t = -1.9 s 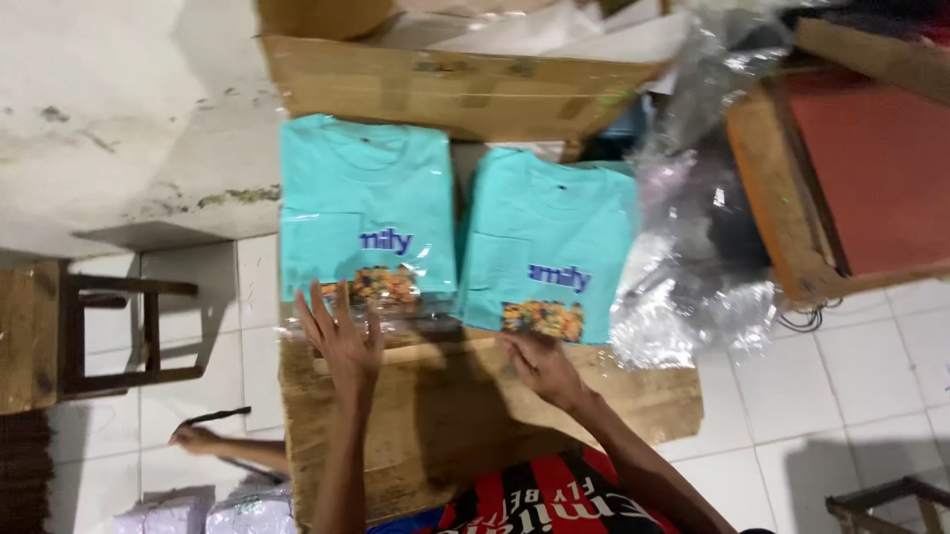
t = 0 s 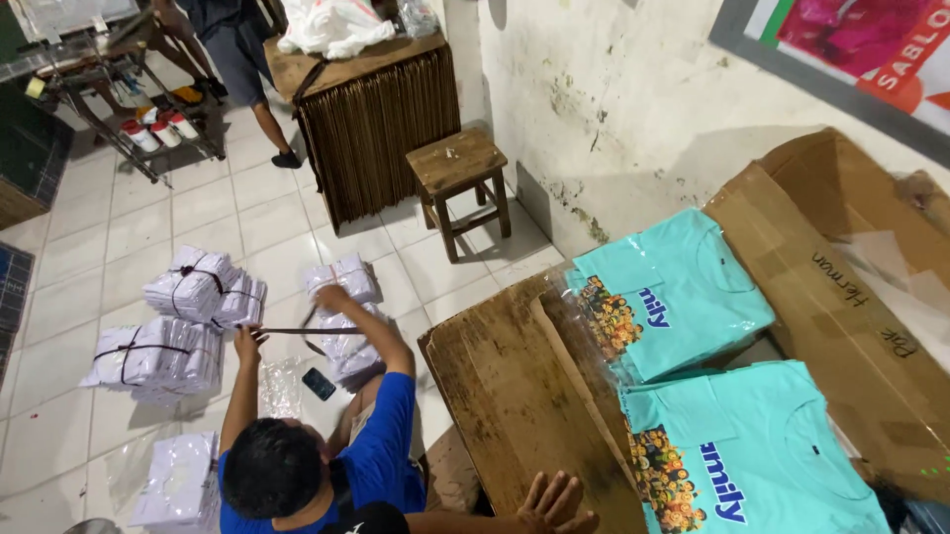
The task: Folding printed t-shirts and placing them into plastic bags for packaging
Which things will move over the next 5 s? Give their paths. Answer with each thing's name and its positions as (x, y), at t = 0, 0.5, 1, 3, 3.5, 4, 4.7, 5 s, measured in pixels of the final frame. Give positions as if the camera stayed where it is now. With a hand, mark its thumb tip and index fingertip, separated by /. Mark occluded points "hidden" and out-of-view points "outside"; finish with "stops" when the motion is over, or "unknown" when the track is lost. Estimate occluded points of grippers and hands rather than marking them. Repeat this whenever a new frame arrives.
left hand: (578, 514)/(590, 493) outside/(597, 512) (589, 525)/(590, 515) (562, 506)/(575, 491) outside/(560, 524) outside outside outside

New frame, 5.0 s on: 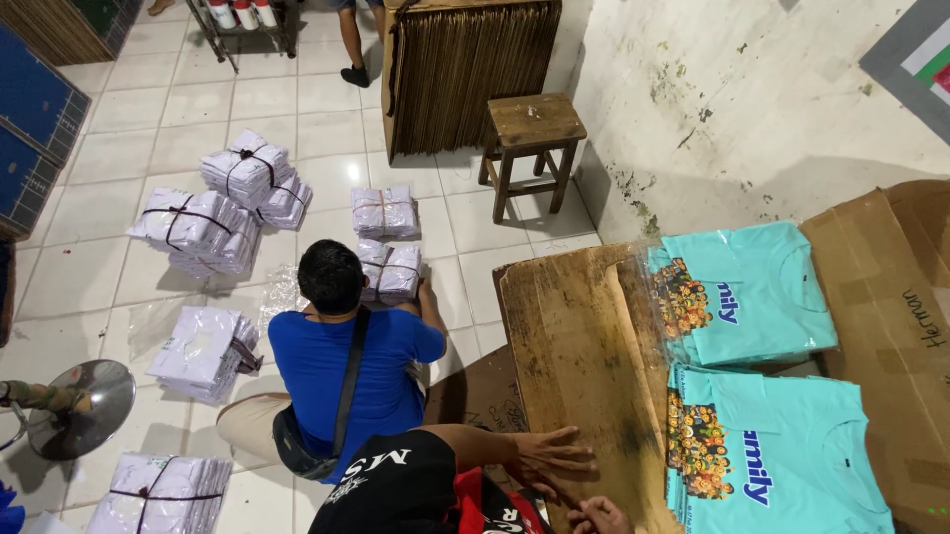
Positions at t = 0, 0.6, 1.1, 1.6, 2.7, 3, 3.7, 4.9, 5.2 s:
clear plastic bag: hidden hidden hidden hidden outside (949, 388) outside (655, 406) (615, 404)
left hand: (557, 501)/(585, 501) (555, 506)/(591, 495) (571, 516)/(602, 496) (579, 520)/(605, 501) (628, 381)/(642, 360) unknown
right hand: (580, 500)/(583, 508) (593, 491)/(592, 503) (605, 503)/(604, 509) (619, 525)/(622, 513) outside (922, 403)/(928, 421) outside outside/(693, 488) (671, 476)/(662, 463)

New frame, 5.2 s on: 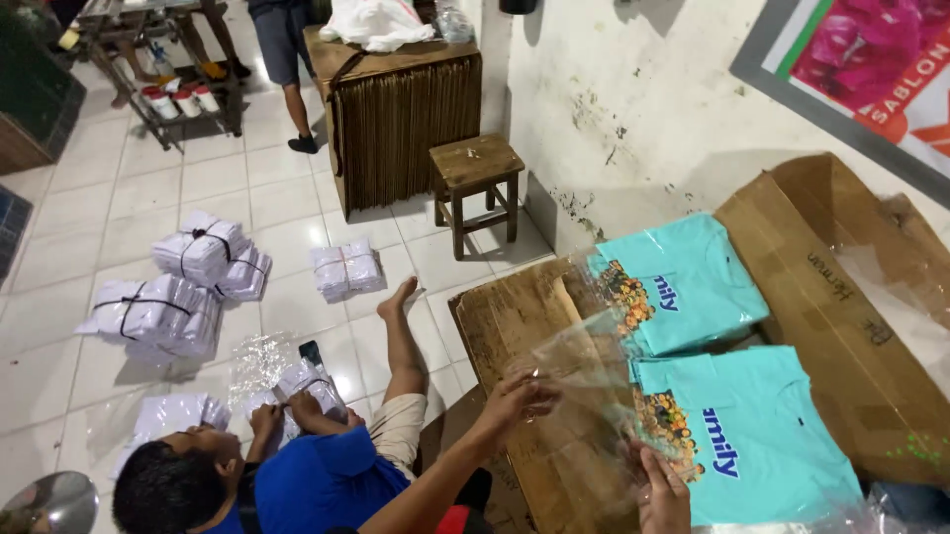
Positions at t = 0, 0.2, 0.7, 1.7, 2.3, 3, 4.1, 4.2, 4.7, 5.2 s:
clear plastic bag: (582, 393) (565, 405) (636, 427) (693, 333) (682, 279) (805, 238) (575, 301) (571, 291) (568, 286) (569, 328)
left hand: (536, 381)/(550, 376) (513, 388)/(499, 359) (629, 449)/(630, 425) (637, 261)/(639, 269) (609, 292)/(608, 295) (686, 224)/(694, 207) (538, 345)/(535, 345) (533, 337)/(531, 336) (549, 323)/(552, 306) (562, 352)/(565, 349)
right hand: (645, 450)/(636, 442) (640, 447)/(627, 451) (687, 449)/(637, 423) (753, 369)/(738, 372) (727, 331)/(721, 315) outside (627, 346)/(618, 328) (623, 326)/(617, 307) (567, 345)/(561, 319) (585, 425)/(640, 387)

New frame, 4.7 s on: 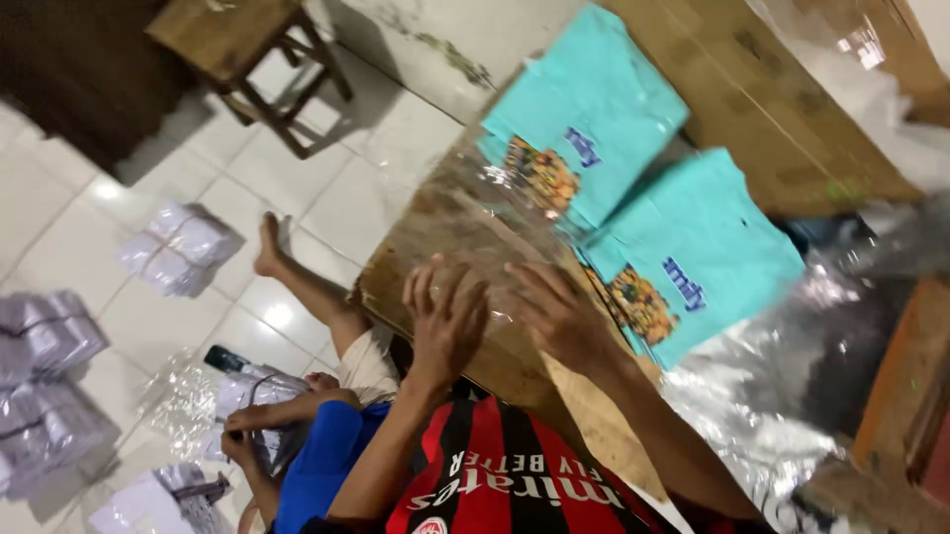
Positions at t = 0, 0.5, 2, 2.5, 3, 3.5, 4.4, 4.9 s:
turquoise printed t-shirt: (689, 260) (689, 260) (689, 260) (689, 260) (689, 260) (689, 260) (689, 260) (714, 268)
clear plastic bag: (482, 230) (504, 279) (518, 225) (514, 211) (530, 218) (545, 225) (509, 261) (463, 238)
left hand: (487, 299)/(482, 283) (519, 326)/(522, 324) (518, 272)/(521, 266) (514, 268)/(517, 260) (535, 266)/(534, 259) (526, 290)/(529, 279) (583, 317)/(587, 278) (536, 293)/(545, 272)
right hand: (520, 313)/(501, 292) (570, 365)/(606, 295) (566, 305)/(556, 292) unknown

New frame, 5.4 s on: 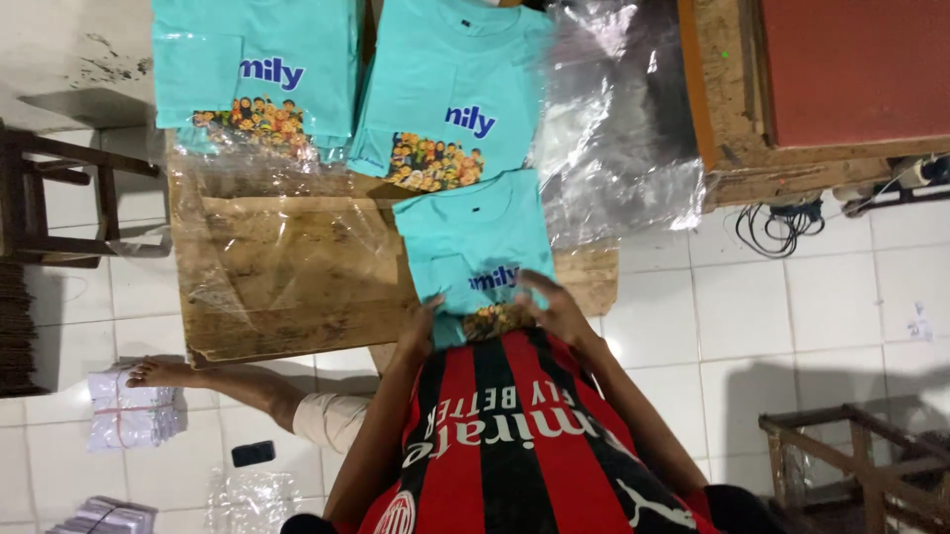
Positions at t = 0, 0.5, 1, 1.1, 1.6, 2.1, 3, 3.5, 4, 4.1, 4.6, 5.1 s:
turquoise printed t-shirt: (478, 255) (473, 266) (486, 263) (484, 260) (485, 263) (486, 267) (488, 269) (487, 268) (493, 275) stops
left hand: (450, 287)/(445, 292) (458, 303)/(448, 310) (471, 311)/(452, 301) (480, 306)/(451, 293) (476, 316)/(450, 295) (425, 251)/(407, 224) (447, 320)/(452, 322) (424, 260)/(431, 249) (439, 271)/(439, 271) (443, 281)/(441, 281) (458, 340)/(450, 343) (452, 342)/(448, 343)
right hand: (518, 298)/(515, 280) (534, 269)/(535, 259) (524, 283)/(539, 259) (507, 285)/(525, 257) (515, 265)/(532, 243) (542, 227)/(543, 196) (570, 281)/(561, 276) (535, 233)/(530, 222) (549, 231)/(550, 231) (551, 241)/(548, 237) (570, 292)/(572, 285) (571, 288)/(574, 290)

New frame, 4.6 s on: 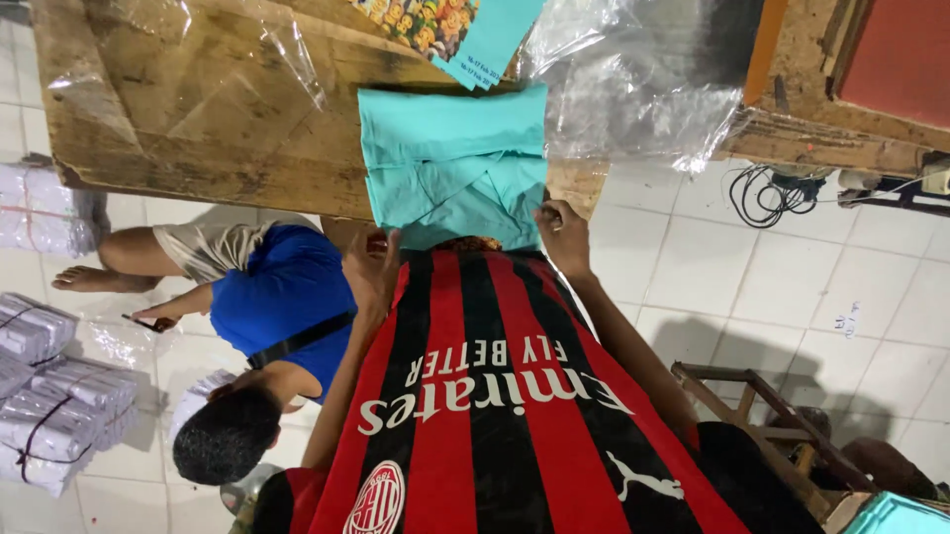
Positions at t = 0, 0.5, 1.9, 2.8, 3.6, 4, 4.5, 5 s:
turquoise printed t-shirt: (454, 169) (457, 170) (461, 161) (460, 169) (465, 188) (468, 190) (470, 180) (456, 155)
left hand: (395, 234)/(385, 235) (389, 234)/(385, 234) (382, 205)/(377, 201) (407, 222)/(369, 222) (421, 233)/(414, 233) (436, 229)/(402, 197) (430, 227)/(400, 203) (478, 231)/(466, 186)
right hand: (537, 212)/(542, 204) (540, 208)/(543, 210) (544, 186)/(547, 184) (525, 194)/(541, 184) (517, 215)/(541, 179) (516, 213)/(531, 170) (518, 190)/(536, 160) (447, 201)/(486, 152)

